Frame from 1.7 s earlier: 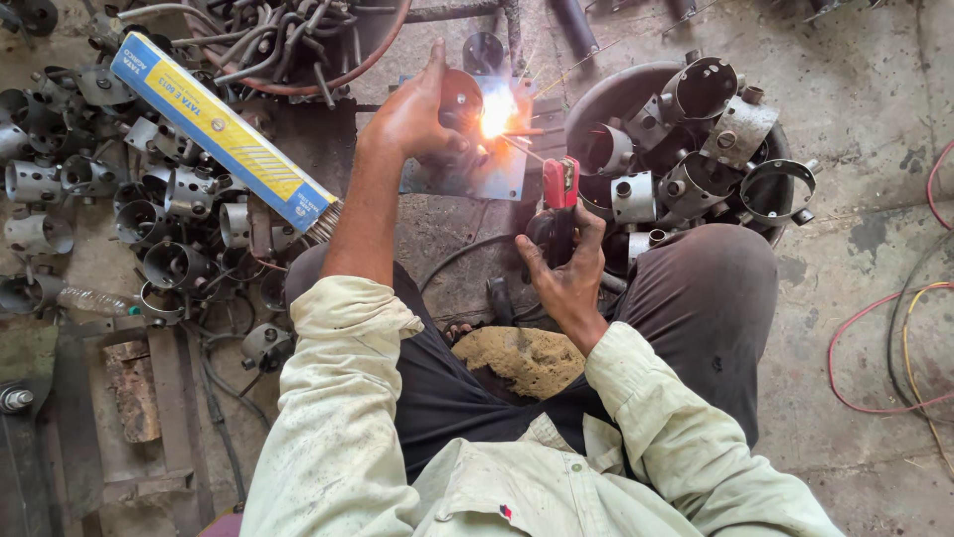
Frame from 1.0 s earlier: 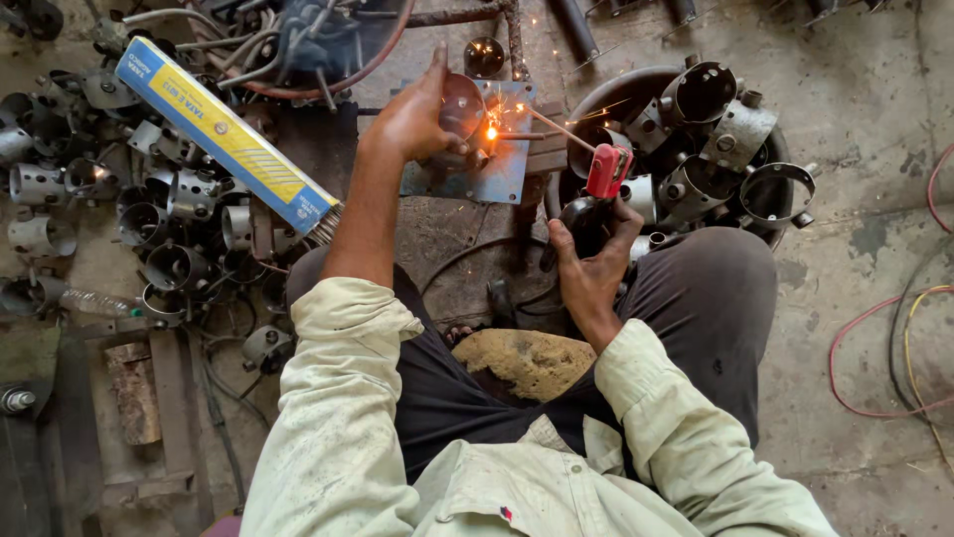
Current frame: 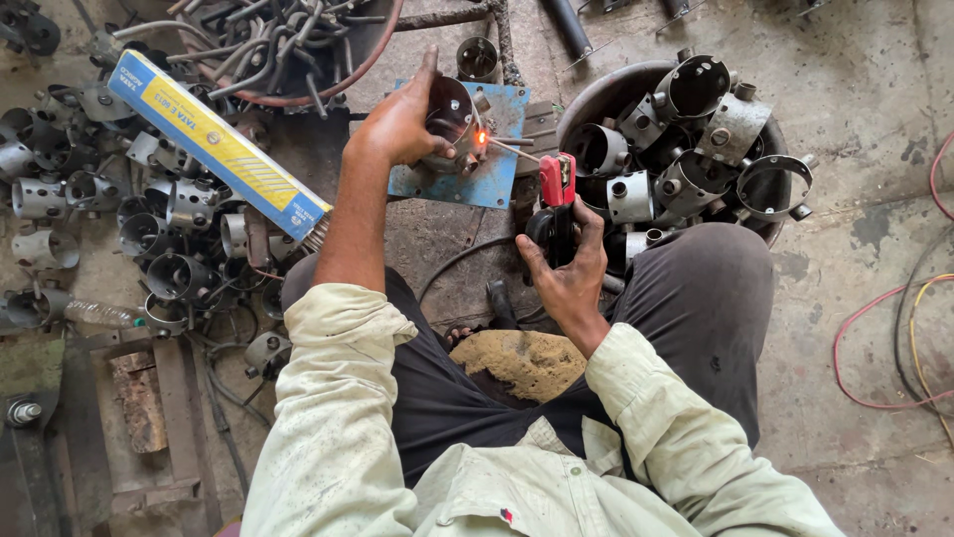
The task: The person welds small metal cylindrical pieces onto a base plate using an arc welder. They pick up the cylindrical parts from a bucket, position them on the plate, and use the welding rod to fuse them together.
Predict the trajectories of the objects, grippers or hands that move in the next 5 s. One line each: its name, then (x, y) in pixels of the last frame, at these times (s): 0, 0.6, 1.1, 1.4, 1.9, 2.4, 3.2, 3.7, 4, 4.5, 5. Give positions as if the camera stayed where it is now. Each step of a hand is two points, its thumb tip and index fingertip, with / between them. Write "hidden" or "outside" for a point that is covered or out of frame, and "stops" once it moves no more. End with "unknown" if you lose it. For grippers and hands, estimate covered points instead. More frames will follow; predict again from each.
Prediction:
red and black electrode holder with welding rod: (558, 204) (555, 203) (551, 209) (566, 200) (660, 181) (650, 178) (639, 180) (651, 191) stops
steel cylindrical collar with nuts: (449, 115) (447, 116) (449, 116) (443, 119) (434, 126) (440, 107) (129, 121) (2, 143) hidden hidden hidden
left hand: (450, 162)/(429, 41) (441, 157)/(432, 40) (441, 142)/(437, 48) (447, 157)/(428, 44) (443, 121)/(390, 35) (457, 154)/(413, 58) (109, 133)/(166, 144) (66, 147)/(52, 145) (310, 53)/(243, 17) (296, 36)/(293, 21) outside
right hand: (520, 238)/(568, 201) (519, 237)/(566, 198) (516, 243)/(559, 199) (537, 236)/(580, 200) (682, 183)/(652, 179) (667, 173)/(637, 171) (665, 166)/(640, 165) (673, 177)/(647, 173) (672, 181)/(645, 178) stops

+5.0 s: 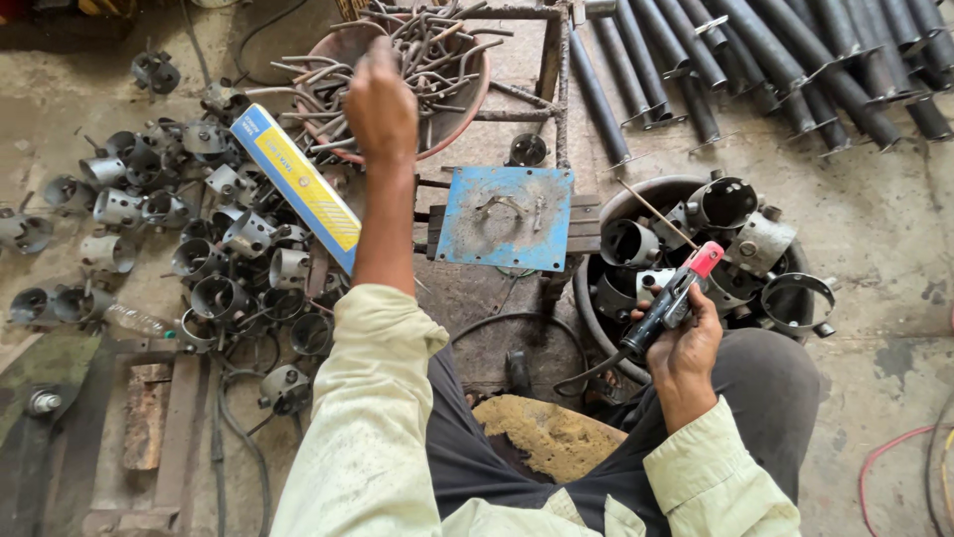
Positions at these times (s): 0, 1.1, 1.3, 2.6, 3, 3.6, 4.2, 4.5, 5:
red and black electrode holder with welding rod: (678, 289) (686, 289) (694, 291) (899, 367) (898, 362) (868, 340) (732, 293) (713, 284) (699, 284)
steel cylindrical collar with nuts: (760, 243) (760, 243) (760, 243) (760, 243) (760, 243) (758, 227) (480, 200) (493, 201) (481, 211)
bent steel rod: (383, 57) (485, 191) (485, 191) (517, 197) (483, 200) stops
left hand: (386, 71)/(383, 46) (565, 188)/(595, 164) (559, 201)/(600, 171) (558, 205)/(574, 187) (736, 309)/(744, 247) (744, 210)/(734, 205) (432, 186)/(455, 194) (445, 183)/(461, 189) (461, 176)/(447, 172)
right hand: (698, 286)/(672, 279) (707, 291)/(682, 283) (714, 291)/(689, 281) (929, 397)/(884, 345) (941, 395)/(904, 343) (913, 369)/(881, 323) (752, 312)/(714, 289) (736, 302)/(691, 282) (721, 297)/(683, 280)

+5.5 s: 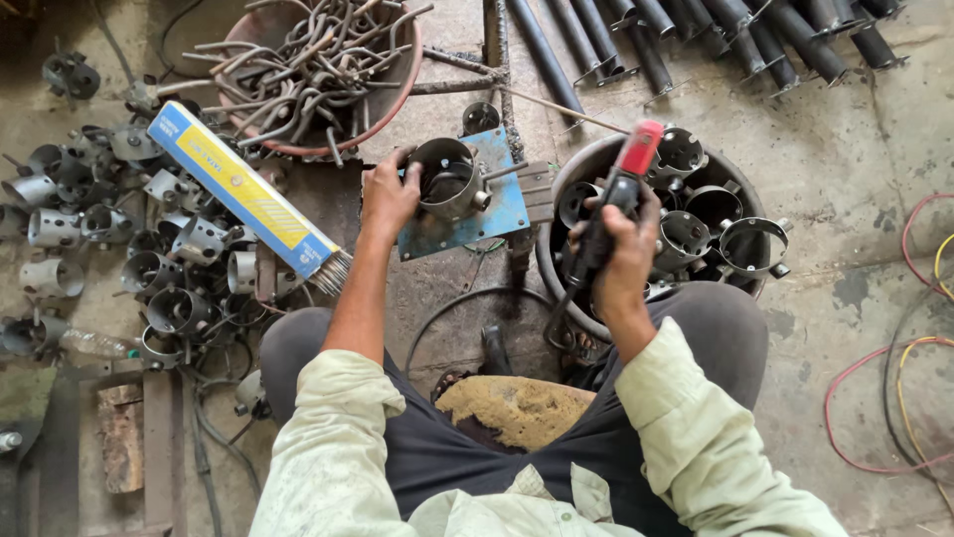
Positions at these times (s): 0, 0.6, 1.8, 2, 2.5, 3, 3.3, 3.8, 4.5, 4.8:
red and black electrode holder with welding rod: (622, 191) (601, 213) (553, 218) stops
left hand: (418, 164)/(410, 146) (451, 203)/(413, 146) (454, 205)/(414, 140) (453, 207)/(411, 143) (443, 209)/(419, 136) stops
right hand: (613, 213)/(627, 185) (565, 247)/(616, 211) (523, 253)/(569, 211) (521, 253)/(567, 210) stops

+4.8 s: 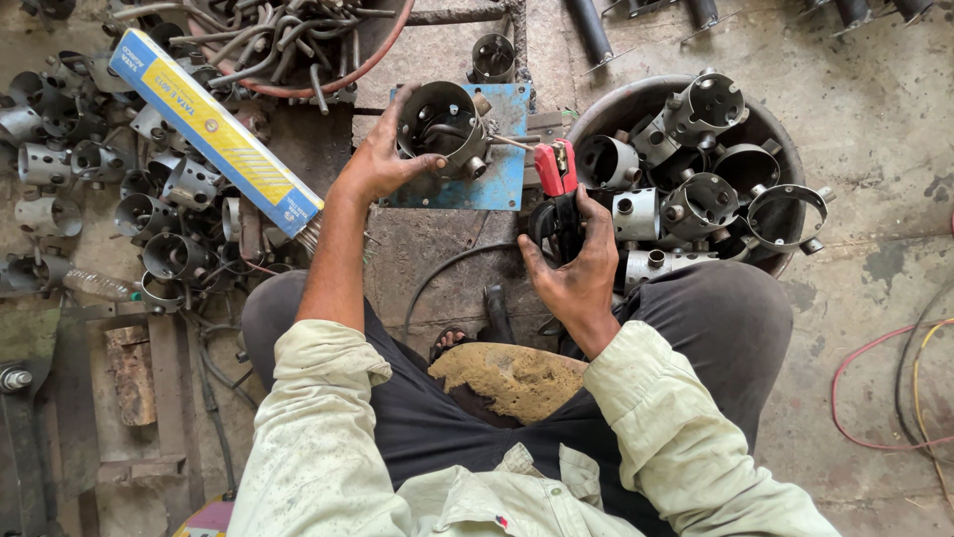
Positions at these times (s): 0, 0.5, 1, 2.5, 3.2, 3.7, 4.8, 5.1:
right hand: (524, 236)/(577, 190) (524, 236)/(577, 190) (527, 238)/(582, 196) (531, 233)/(579, 206) (524, 234)/(573, 202) (517, 239)/(565, 205) stops

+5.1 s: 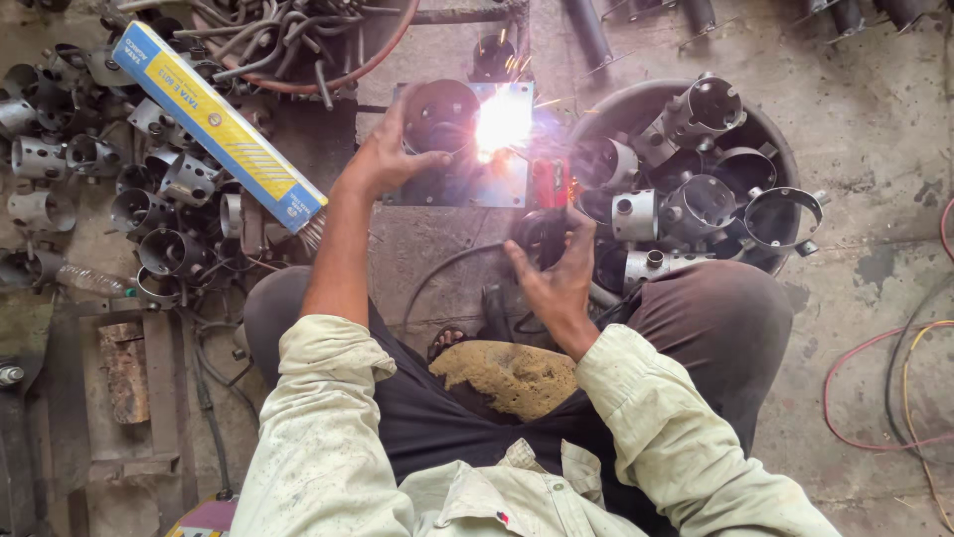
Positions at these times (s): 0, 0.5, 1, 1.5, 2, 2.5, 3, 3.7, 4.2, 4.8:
red and black electrode holder with welding rod: (550, 209) (574, 202) (614, 182) (608, 185) (601, 190) (563, 191) (567, 194) (560, 194) stops
bent steel rod: (447, 130) (447, 130) (448, 141) (450, 154) (454, 142) (456, 132) stops
left hand: (447, 167)/(412, 83) (446, 169)/(421, 85) (453, 147)/(383, 94) (443, 170)/(420, 74) (462, 173)/(416, 81) (456, 171)/(406, 71) (457, 171)/(412, 68) (457, 169)/(413, 68) stops
right hand: (511, 243)/(561, 206) (527, 235)/(583, 200) (560, 214)/(622, 189) (557, 217)/(618, 189) (551, 222)/(611, 192) (524, 228)/(578, 188) (526, 230)/(580, 189) (524, 232)/(576, 191) stops

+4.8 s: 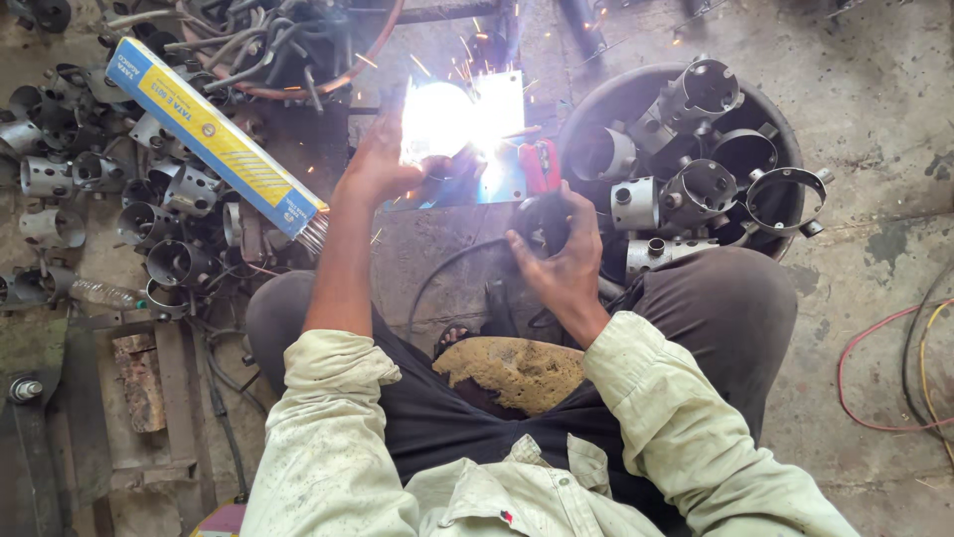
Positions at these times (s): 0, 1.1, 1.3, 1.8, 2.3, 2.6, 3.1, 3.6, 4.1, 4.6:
right hand: (512, 234)/(558, 186) (511, 232)/(565, 201) (505, 237)/(555, 208) (503, 238)/(553, 210) (505, 238)/(547, 201) (503, 238)/(548, 206) (501, 235)/(551, 204) (503, 235)/(552, 206) (501, 237)/(548, 201) (519, 224)/(572, 193)

